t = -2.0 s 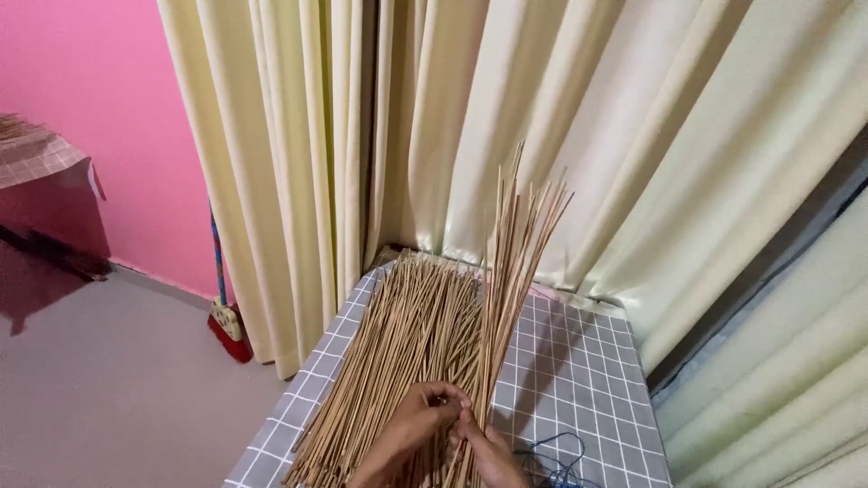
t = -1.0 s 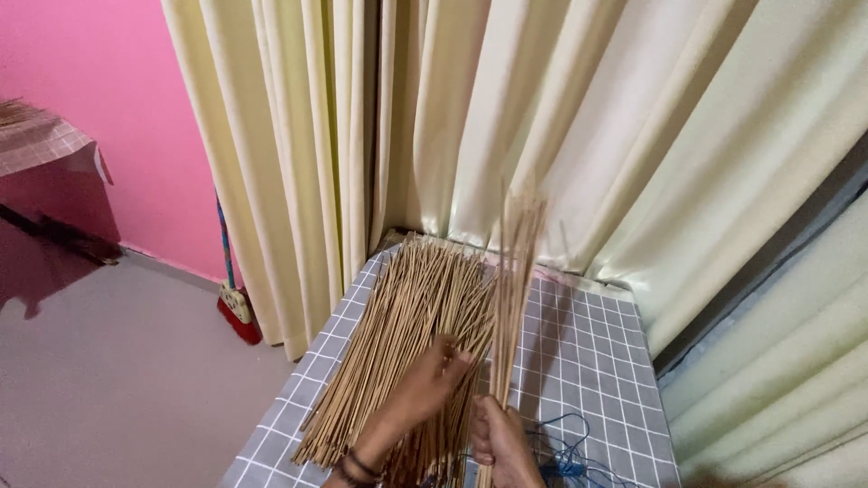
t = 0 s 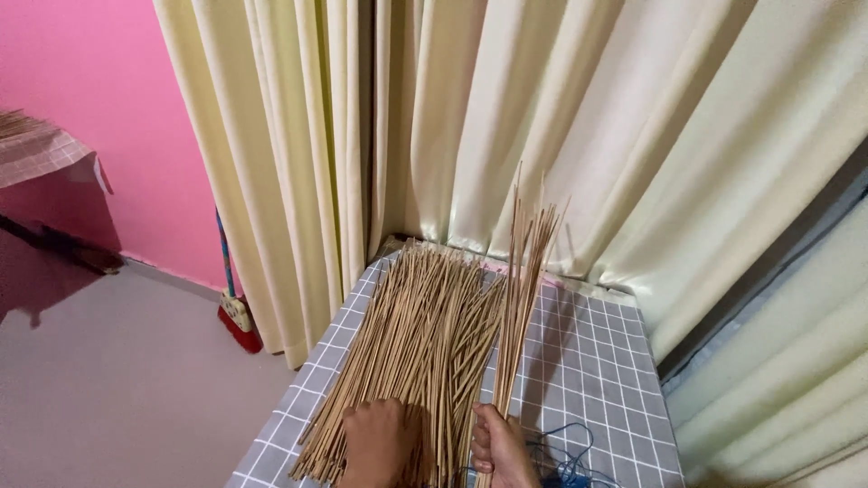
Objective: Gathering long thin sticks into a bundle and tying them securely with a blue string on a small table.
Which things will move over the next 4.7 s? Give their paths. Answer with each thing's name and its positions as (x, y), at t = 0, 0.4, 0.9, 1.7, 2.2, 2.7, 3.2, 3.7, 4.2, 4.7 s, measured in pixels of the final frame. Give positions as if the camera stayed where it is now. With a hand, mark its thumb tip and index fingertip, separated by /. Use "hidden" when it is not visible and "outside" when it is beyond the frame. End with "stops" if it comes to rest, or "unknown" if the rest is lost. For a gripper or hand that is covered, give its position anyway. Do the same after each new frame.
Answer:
bundle of long thin sticks: (513, 336) (513, 333) (498, 333) (532, 338) (550, 341) (555, 344) (542, 343) (542, 340) (516, 339) (509, 336)
left hand: (384, 424)/(382, 423) (403, 413)/(392, 431) (435, 397)/(443, 399) (454, 417)/(445, 399) (429, 426)/(451, 407) (415, 419)/(440, 413) (388, 429)/(443, 407) (427, 414)/(454, 413) (410, 411)/(393, 412) (401, 413)/(398, 425)
right hand: (474, 406)/(491, 426) (475, 405)/(495, 429) (468, 388)/(453, 415) (477, 385)/(467, 394) (494, 379)/(479, 396) (499, 387)/(502, 417) (474, 391)/(474, 414) (492, 388)/(488, 422) (475, 393)/(488, 427) (472, 395)/(481, 431)

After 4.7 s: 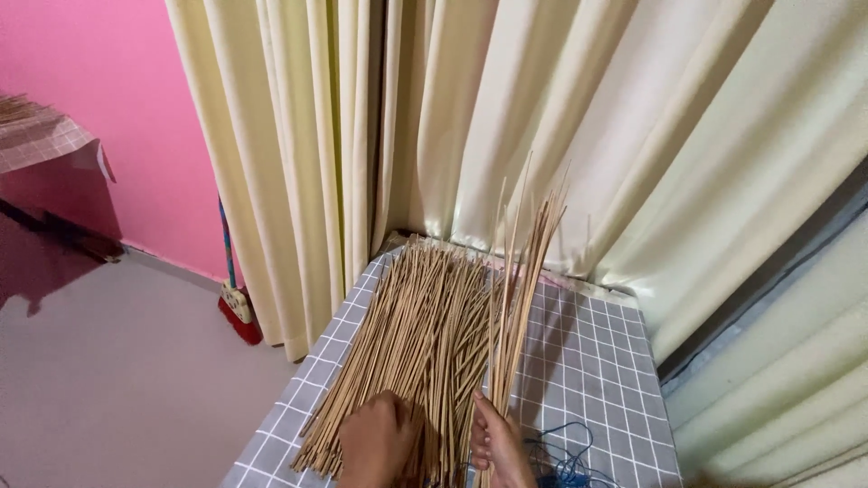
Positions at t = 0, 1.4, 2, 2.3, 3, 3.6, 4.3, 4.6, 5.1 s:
bundle of long thin sticks: (513, 335) (536, 331) (484, 326) (478, 324) (475, 340) (513, 334) (510, 339) (513, 334) (490, 332)
left hand: (403, 408)/(400, 420) (491, 400)/(466, 364) (493, 369)/(495, 378) (488, 367)/(487, 378) (492, 380)/(472, 361) (401, 398)/(387, 400) (388, 417)/(391, 404) (404, 400)/(404, 412) (457, 391)/(467, 394)
right hand: (475, 392)/(483, 428) (484, 389)/(467, 394) (458, 419)/(460, 418) (466, 424)/(475, 426) (467, 405)/(471, 426) (487, 402)/(494, 423) (484, 406)/(491, 429) (482, 403)/(488, 425) (460, 392)/(458, 420)

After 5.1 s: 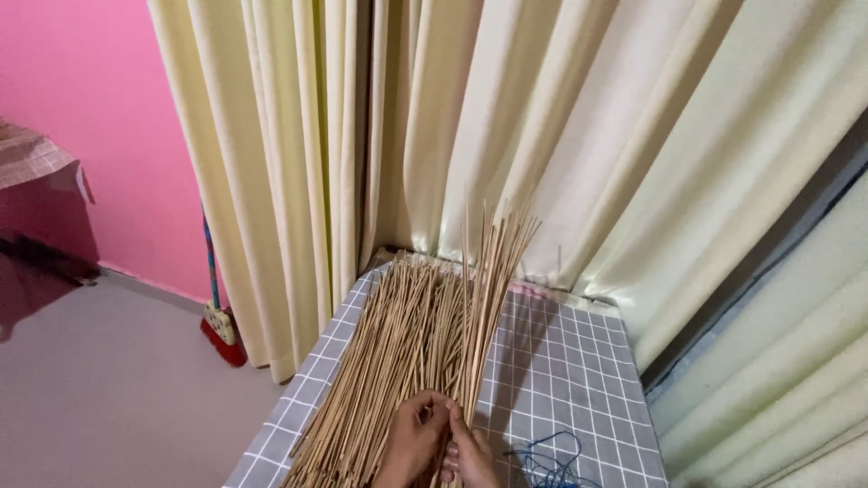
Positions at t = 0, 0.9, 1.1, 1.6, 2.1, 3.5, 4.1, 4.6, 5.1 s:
bundle of long thin sticks: (479, 344) (490, 348) (519, 346) (511, 347) (504, 349) (537, 356) (540, 352) (507, 358) (549, 351)
left hand: (448, 404)/(458, 406) (466, 405)/(470, 404) (406, 395)/(406, 396) (381, 418)/(376, 426) (421, 412)/(422, 413) (397, 402)/(387, 400) (381, 419)/(380, 427) (446, 430)/(450, 434) (459, 452)/(460, 424)
right hand: (451, 406)/(449, 434) (468, 407)/(476, 439) (483, 408)/(493, 448) (477, 405)/(488, 444) (473, 403)/(476, 443) (491, 396)/(482, 420) (484, 396)/(473, 403) (461, 400)/(444, 419) (482, 392)/(466, 420)

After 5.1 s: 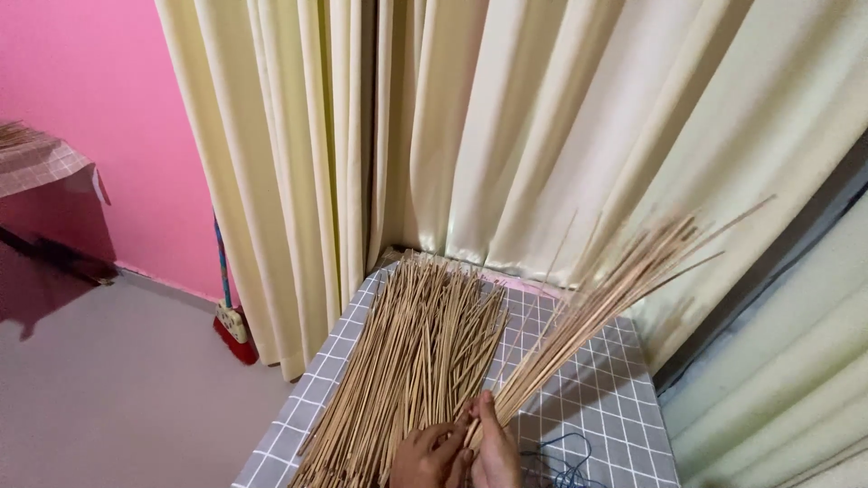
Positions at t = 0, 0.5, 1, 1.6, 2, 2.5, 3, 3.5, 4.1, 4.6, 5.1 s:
bundle of long thin sticks: (556, 350) (553, 355) (561, 368) (535, 344) (529, 346) (527, 349) (527, 349) (523, 347) (504, 351) (507, 340) (557, 351)
left hand: (465, 450)/(466, 422) (466, 457)/(448, 437) (389, 428)/(434, 426) (432, 425)/(435, 422) (381, 420)/(376, 416) (430, 410)/(403, 409) (425, 423)/(415, 430) (427, 422)/(417, 441) (459, 448)/(447, 447) (458, 456)/(447, 452) (472, 467)/(459, 444)
right hand: (488, 390)/(472, 419) (504, 388)/(490, 418) (481, 402)/(479, 434) (492, 391)/(486, 429) (482, 403)/(495, 439) (480, 405)/(494, 439) (480, 406)/(473, 408) (475, 406)/(464, 411) (466, 397)/(447, 419) (461, 397)/(456, 437) (490, 392)/(479, 411)

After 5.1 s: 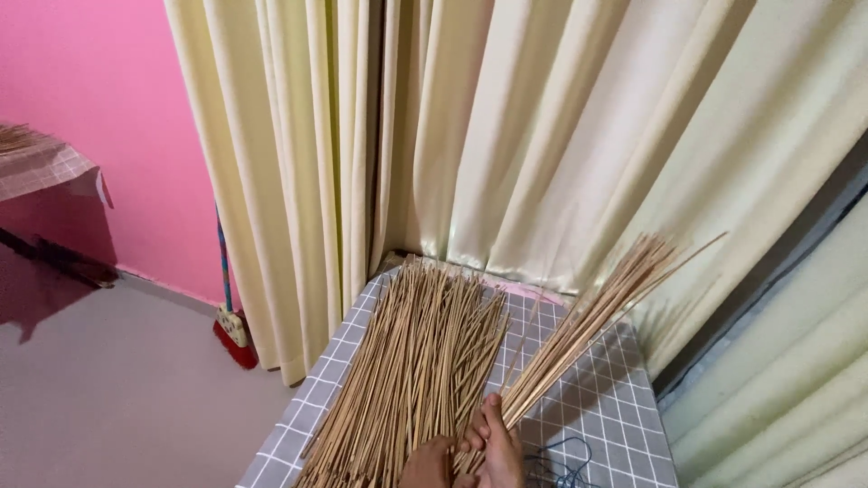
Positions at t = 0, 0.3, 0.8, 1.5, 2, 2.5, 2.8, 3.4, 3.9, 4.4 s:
bundle of long thin sticks: (559, 355) (566, 368) (595, 365) (524, 342) (519, 344) (519, 345) (526, 350) (527, 351) (505, 354) (511, 345)
left hand: (474, 470)/(461, 447) (390, 446)/(429, 437) (405, 434)/(431, 434) (406, 426)/(390, 427) (412, 425)/(390, 437) (417, 421)/(398, 415) (424, 425)/(409, 439) (422, 438)/(399, 448) (423, 448)/(406, 445) (458, 448)/(440, 455)
right hand: (493, 395)/(482, 414) (507, 398)/(491, 418) (490, 407)/(481, 449) (476, 408)/(468, 409) (469, 409)/(464, 411) (469, 412)/(471, 413) (472, 411)/(467, 415) (469, 413)/(465, 423) (457, 409)/(451, 410) (456, 399)/(446, 415)

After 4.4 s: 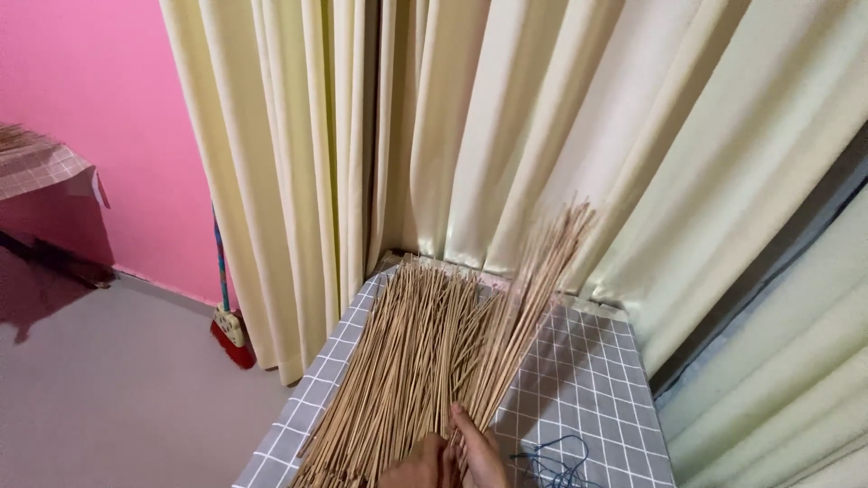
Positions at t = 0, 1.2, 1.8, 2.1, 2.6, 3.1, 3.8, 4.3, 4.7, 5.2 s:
bundle of long thin sticks: (510, 347) (481, 340) (457, 335) (469, 344) (507, 342) (499, 342) (484, 349) (481, 350) (489, 344) (501, 337)
left hand: (456, 451)/(438, 457) (497, 400)/(469, 380) (477, 360)/(475, 375) (492, 370)/(480, 348) (445, 448)/(413, 434) (423, 434)/(404, 434) (407, 429)/(408, 421) (416, 418)/(412, 422) (435, 423)/(429, 437) (424, 419)/(425, 437)
right hand: (455, 402)/(444, 418) (443, 444)/(452, 460) (448, 429)/(455, 454) (464, 442)/(478, 441) (472, 424)/(469, 438) (466, 425)/(478, 444) (453, 428)/(463, 446) (448, 411)/(448, 434) (440, 413)/(448, 411) (462, 398)/(460, 403)

